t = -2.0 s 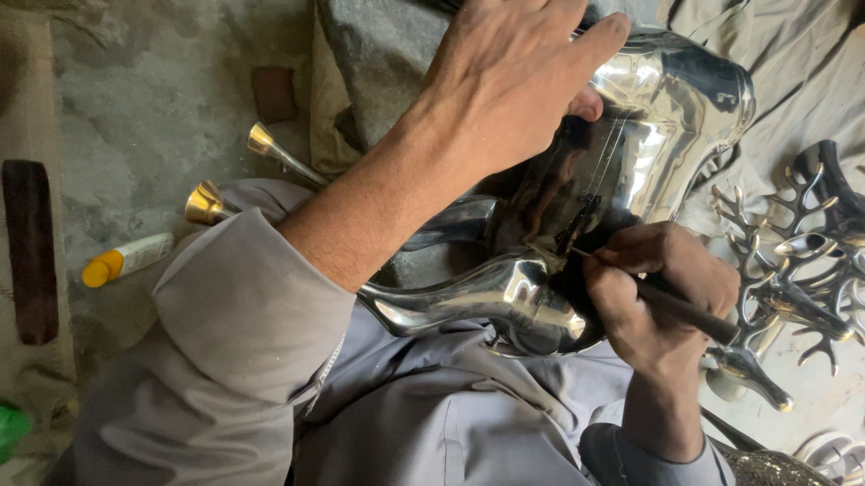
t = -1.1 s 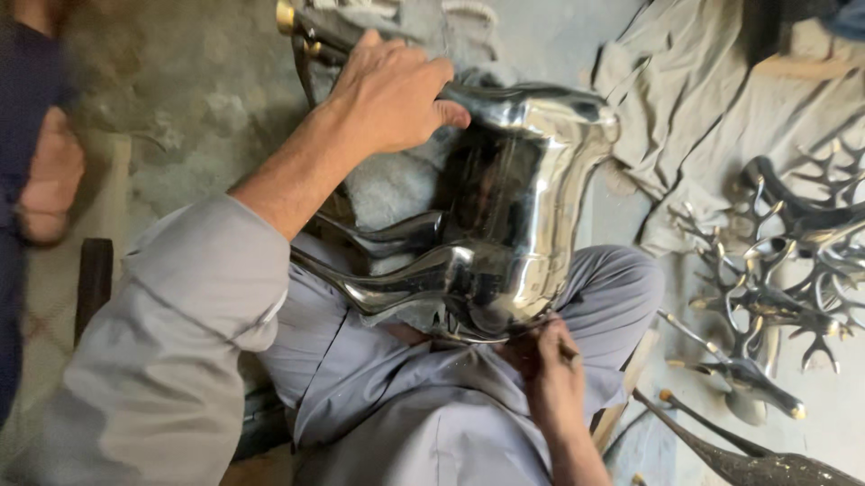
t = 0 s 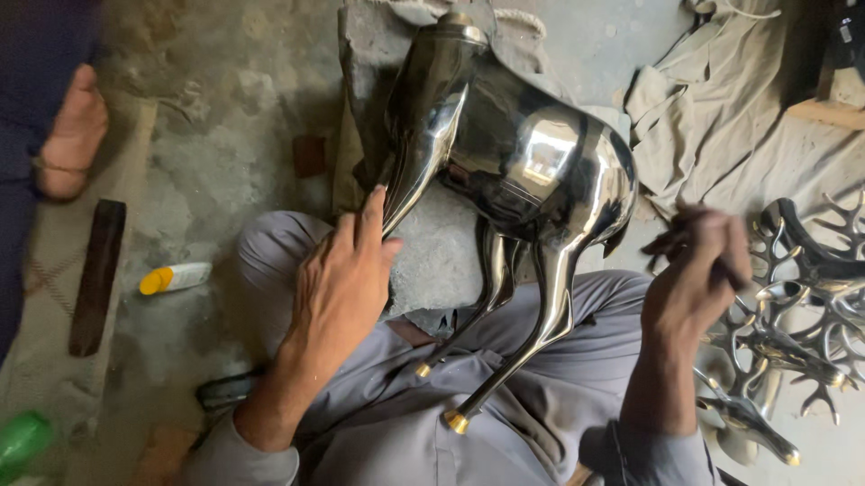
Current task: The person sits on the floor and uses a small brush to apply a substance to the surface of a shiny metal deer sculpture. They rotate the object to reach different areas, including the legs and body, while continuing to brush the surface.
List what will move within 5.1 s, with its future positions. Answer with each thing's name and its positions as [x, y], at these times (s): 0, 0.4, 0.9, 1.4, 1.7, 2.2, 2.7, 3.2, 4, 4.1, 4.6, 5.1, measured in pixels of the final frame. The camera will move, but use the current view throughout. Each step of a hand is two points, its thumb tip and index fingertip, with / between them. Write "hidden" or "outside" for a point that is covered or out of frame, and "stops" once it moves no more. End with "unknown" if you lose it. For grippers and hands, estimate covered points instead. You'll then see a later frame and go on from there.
shiny headless metal deer sculpture: [514, 169] [499, 155] [487, 164] [478, 169] [479, 169] [486, 171] [492, 175] [497, 176] [497, 183] [499, 183] [492, 193] [491, 194]
thin wooden-handled brush tool: [716, 259] [604, 243] [589, 227] [600, 245] [606, 254] [612, 269] [615, 284] [619, 309] [623, 357] [617, 371] [596, 385] [594, 389]
left hand: [400, 248]/[379, 187] [391, 239]/[373, 185] [388, 233]/[370, 185] [381, 233]/[366, 186] [386, 229]/[366, 183] [389, 232]/[372, 187] [393, 235]/[375, 189] [396, 240]/[377, 189] stops
right hand: [721, 216]/[687, 208] [563, 233]/[577, 224] [550, 218]/[564, 206] [557, 229]/[568, 225] [566, 240]/[574, 241] [569, 257]/[583, 261] [571, 277]/[583, 272] [573, 298]/[592, 300] [584, 339]/[594, 336] [579, 352]/[590, 345] [563, 348]/[576, 352] [562, 355]/[571, 362]

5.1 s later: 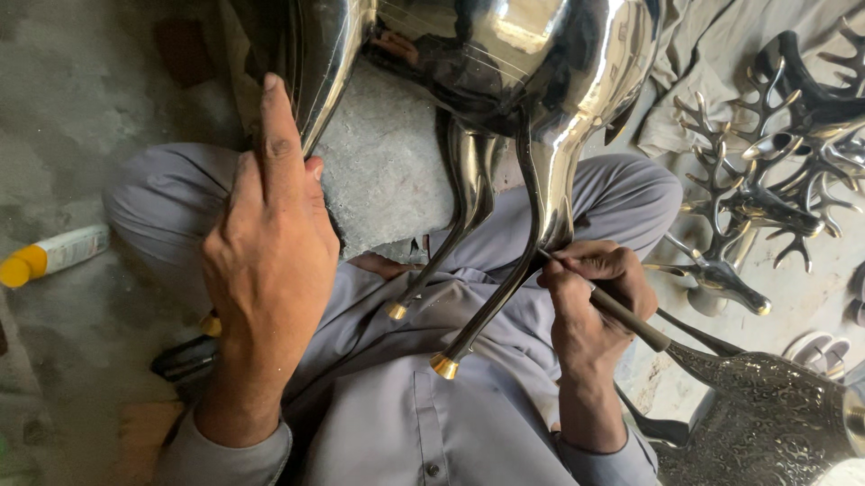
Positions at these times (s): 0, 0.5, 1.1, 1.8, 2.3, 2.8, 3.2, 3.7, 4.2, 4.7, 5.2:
shiny headless metal deer sculpture: [454, 54] [451, 56] [425, 61] [417, 72] [418, 83] [426, 92] [453, 87] [468, 49] [463, 53] [458, 55] [456, 65]
thin wooden-handled brush tool: [605, 300] [592, 328] [567, 335] [540, 368] [517, 389] [511, 408] [599, 322] [650, 207] [655, 214] [650, 253] [614, 318]
left hand: [319, 160]/[272, 94] [313, 161]/[268, 88] [309, 163]/[257, 89] [304, 162]/[250, 98] [310, 167]/[255, 98] [313, 170]/[261, 102] [323, 175]/[279, 107] [324, 168]/[289, 94] [325, 164]/[288, 91] [317, 165]/[282, 97] [324, 176]/[285, 111]
right hand: [565, 265]/[575, 271] [554, 292]/[562, 293] [536, 294]/[541, 300] [502, 327]/[516, 341] [478, 353]/[490, 356] [469, 381]/[479, 373] [567, 301]/[573, 294] [600, 195]/[610, 192] [601, 202]/[606, 204] [600, 239]/[609, 243] [577, 285]/[584, 295]

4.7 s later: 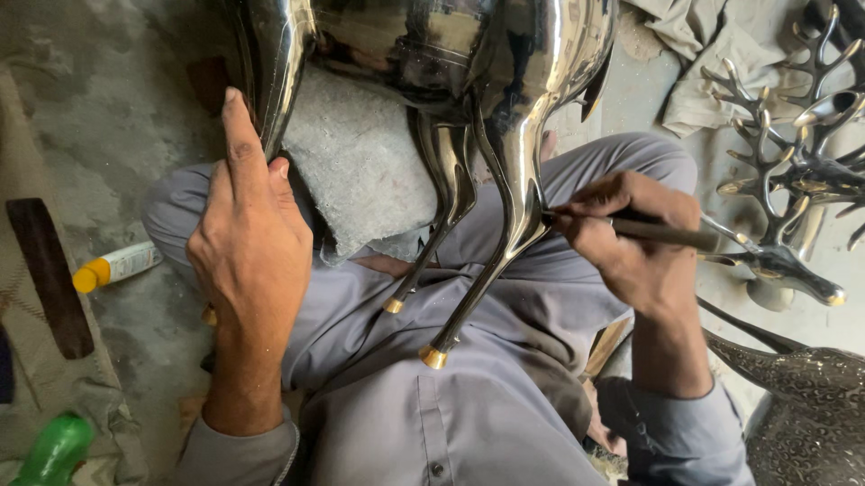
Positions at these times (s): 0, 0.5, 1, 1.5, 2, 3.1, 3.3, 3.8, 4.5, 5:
shiny headless metal deer sculpture: [400, 43] [397, 53] [400, 73] [434, 113] [443, 133] [427, 136] [395, 85] [399, 27] stops
thin wooden-handled brush tool: [632, 228] [598, 300] [587, 294] [558, 312] [538, 343] [519, 384] [591, 323] [630, 135] [634, 120] [629, 131]
left hand: [281, 163]/[230, 100] [286, 171]/[230, 112] [284, 177]/[234, 117] [286, 178]/[242, 124] [286, 179]/[238, 132] [291, 176]/[243, 132] [293, 174]/[236, 120] [290, 159]/[233, 89] [292, 155]/[237, 86] [293, 145]/[240, 85]
right hand: [576, 217]/[589, 221] [556, 267]/[565, 278] [558, 260]/[568, 264] [527, 283]/[539, 286] [503, 311]/[517, 317] [473, 352]/[488, 355] [548, 299]/[556, 305] [578, 112]/[594, 110] [578, 105]/[590, 108] [581, 112]/[595, 115]

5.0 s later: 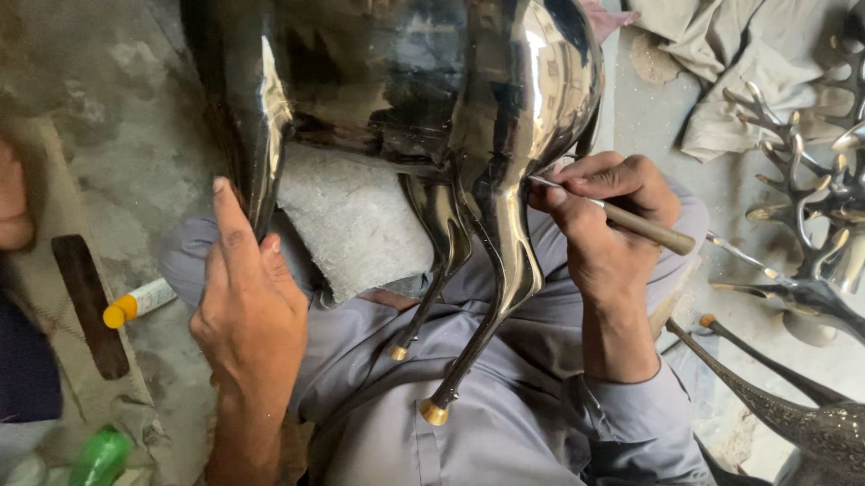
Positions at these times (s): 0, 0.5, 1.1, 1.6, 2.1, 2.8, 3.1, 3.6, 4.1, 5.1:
shiny headless metal deer sculpture: [378, 108] [377, 109] [378, 117] [378, 114] [377, 112] [378, 116] [375, 120] [365, 133] [348, 147] [376, 176]
thin wooden-handled brush tool: [614, 213] [618, 214] [620, 232] [627, 211] [609, 212] [617, 243] [610, 269] [601, 331] [577, 358] [558, 383]
left hand: [273, 233]/[217, 187] [274, 233]/[216, 186] [274, 229]/[218, 189] [276, 236]/[218, 186] [274, 235]/[213, 185] [273, 236]/[215, 188] [273, 235]/[215, 194] [273, 242]/[208, 205] [269, 245]/[202, 208] [273, 256]/[219, 224]
right hand: [563, 192]/[578, 195] [557, 196]/[571, 202] [553, 231]/[572, 227] [568, 215]/[572, 213] [553, 190]/[566, 195] [551, 245]/[562, 235] [551, 274]/[559, 264] [536, 311]/[550, 299] [545, 318]/[551, 319] [527, 348]/[542, 356]

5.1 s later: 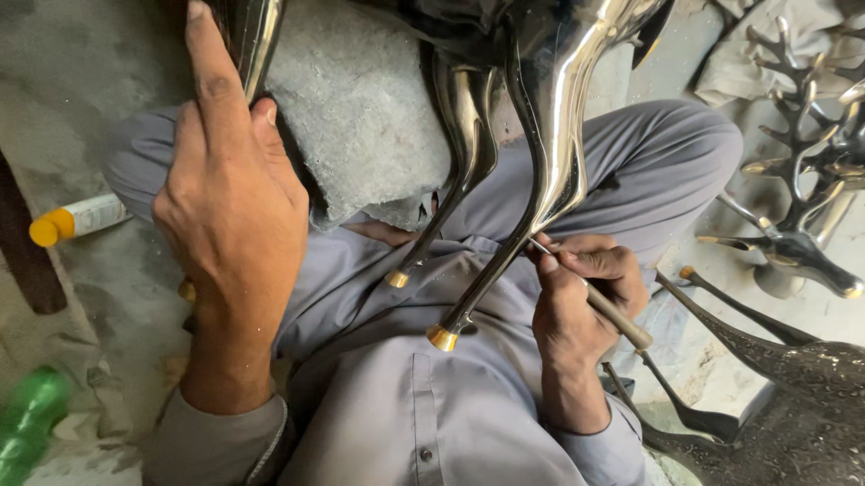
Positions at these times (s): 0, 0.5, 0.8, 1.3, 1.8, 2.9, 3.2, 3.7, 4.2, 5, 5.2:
shiny headless metal deer sculpture: [412, 8] outside outside outside outside outside outside outside outside outside outside
thin wooden-handled brush tool: [591, 294] [583, 306] [698, 166] outside outside [669, 64] [673, 77] [678, 110] [674, 168] [629, 253] [627, 257]
left hand: [265, 117]/[197, 36] [265, 116]/[199, 38] [269, 101]/[187, 15] [261, 87]/outside [264, 87]/outside [271, 93]/outside [274, 90]/outside [274, 89]/[191, 5] [273, 101]/[196, 7] [266, 105]/[198, 23] [263, 108]/[197, 25]
right hand: [557, 258]/[574, 266] [538, 277]/[555, 277] [626, 143]/[631, 125] outside outside [561, 67]/[588, 51] [566, 80]/[593, 71] [583, 112]/[605, 104] [590, 157]/[616, 158] [582, 207]/[606, 218] [580, 215]/[600, 227]

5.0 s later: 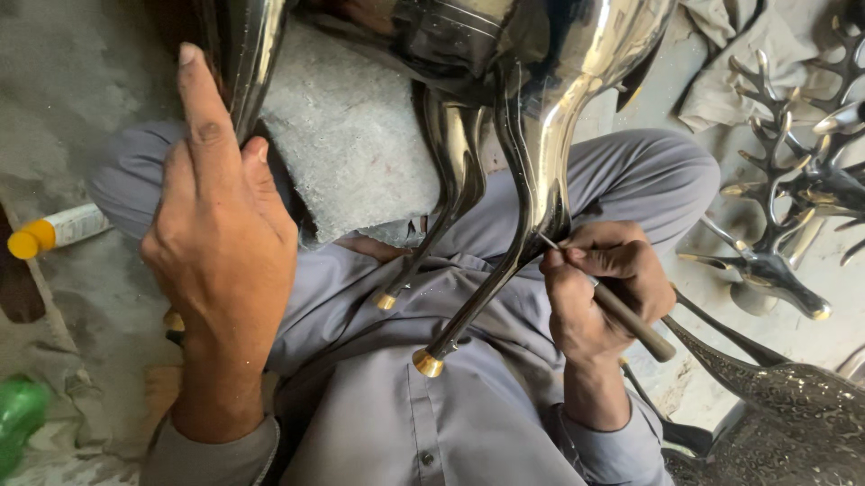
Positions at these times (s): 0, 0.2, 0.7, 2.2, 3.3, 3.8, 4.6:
shiny headless metal deer sculpture: [406, 22] [405, 24] [404, 24] [417, 76] [415, 76] [411, 67] [408, 18]
thin wooden-handled brush tool: [605, 297] [604, 299] [600, 305] [566, 344] [546, 364] [538, 375] [631, 233]
left hand: [255, 147]/[189, 78] [253, 150]/[188, 80] [254, 147]/[192, 81] [254, 157]/[185, 95] [254, 155]/[182, 95] [254, 153]/[182, 90] [260, 150]/[183, 80]
right hand: [562, 250]/[585, 261] [560, 256]/[580, 268] [546, 267]/[569, 277] [528, 304]/[538, 316] [506, 319]/[522, 328] [495, 329]/[513, 339] [583, 210]/[599, 215]

